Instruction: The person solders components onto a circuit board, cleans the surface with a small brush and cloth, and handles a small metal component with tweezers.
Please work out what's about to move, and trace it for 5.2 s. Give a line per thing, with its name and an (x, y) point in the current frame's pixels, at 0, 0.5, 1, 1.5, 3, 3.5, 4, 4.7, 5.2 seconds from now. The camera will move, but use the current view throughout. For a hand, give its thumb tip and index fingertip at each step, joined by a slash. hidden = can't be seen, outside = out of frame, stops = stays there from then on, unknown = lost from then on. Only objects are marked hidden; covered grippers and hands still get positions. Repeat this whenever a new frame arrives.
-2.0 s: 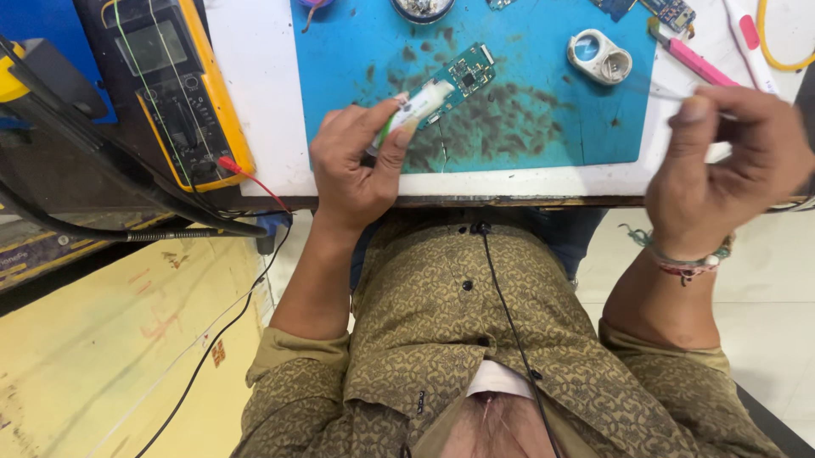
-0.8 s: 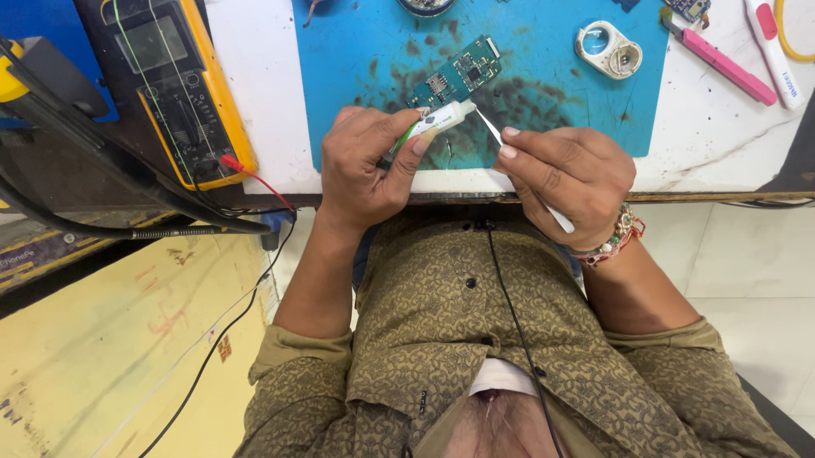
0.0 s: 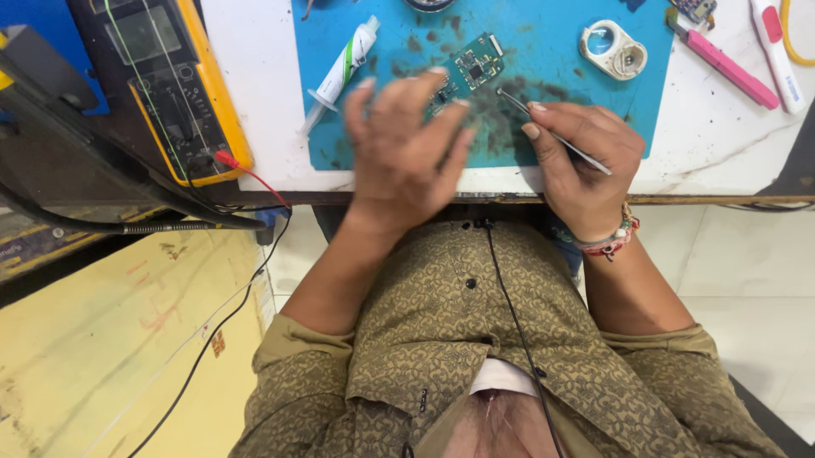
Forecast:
metal tweezers: (555, 134) (551, 135) (554, 133) (566, 126) (442, 141) (440, 140) (452, 132) (468, 141) (461, 135)
black corded soldering iron: hidden hidden hidden hidden hidden hidden hidden (619, 86) (595, 102)
left hand: (465, 129)/(456, 99) (487, 137)/(490, 100) (486, 136)/(489, 96) (488, 137)/(487, 100) (457, 127)/(455, 103) (458, 125)/(452, 103) (472, 128)/(467, 108) (484, 130)/(483, 112) (480, 126)/(477, 107)
right hand: (530, 123)/(536, 111) (525, 123)/(533, 112) (530, 121)/(537, 109) (542, 116)/(550, 101) unknown

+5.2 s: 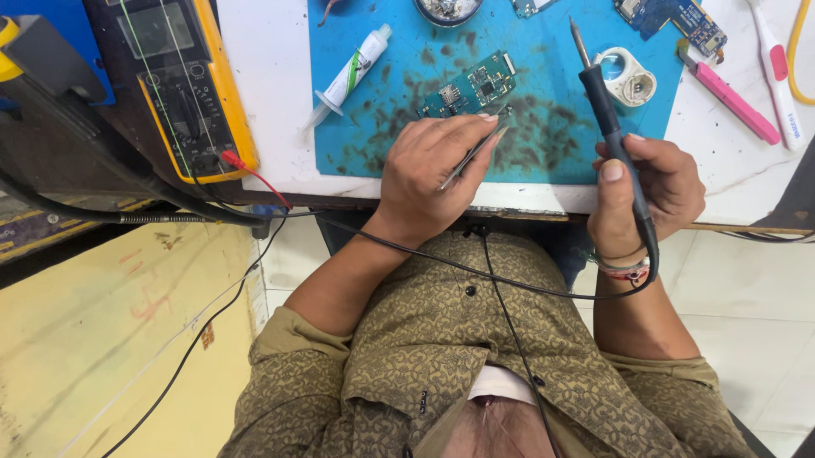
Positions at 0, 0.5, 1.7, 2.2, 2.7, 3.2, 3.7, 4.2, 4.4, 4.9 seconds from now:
metal tweezers: (474, 150) (472, 153) (463, 151) (467, 140) (436, 130) stops
black corded soldering iron: (607, 123) (598, 127) (579, 179) (583, 175) (559, 188) (553, 183) stops
tiny metal component: (508, 109) (505, 111) (501, 117) (508, 119) (488, 122) stops
left hand: (492, 142)/(492, 124) (493, 142)/(491, 125) (487, 142)/(487, 126) (489, 137)/(495, 120) (463, 135)/(467, 118) stops
right hand: (618, 158)/(632, 147) (607, 156)/(619, 136) (597, 182)/(608, 181) (587, 181)/(602, 167) (555, 187)/(566, 180) (547, 186)/(560, 177) stops

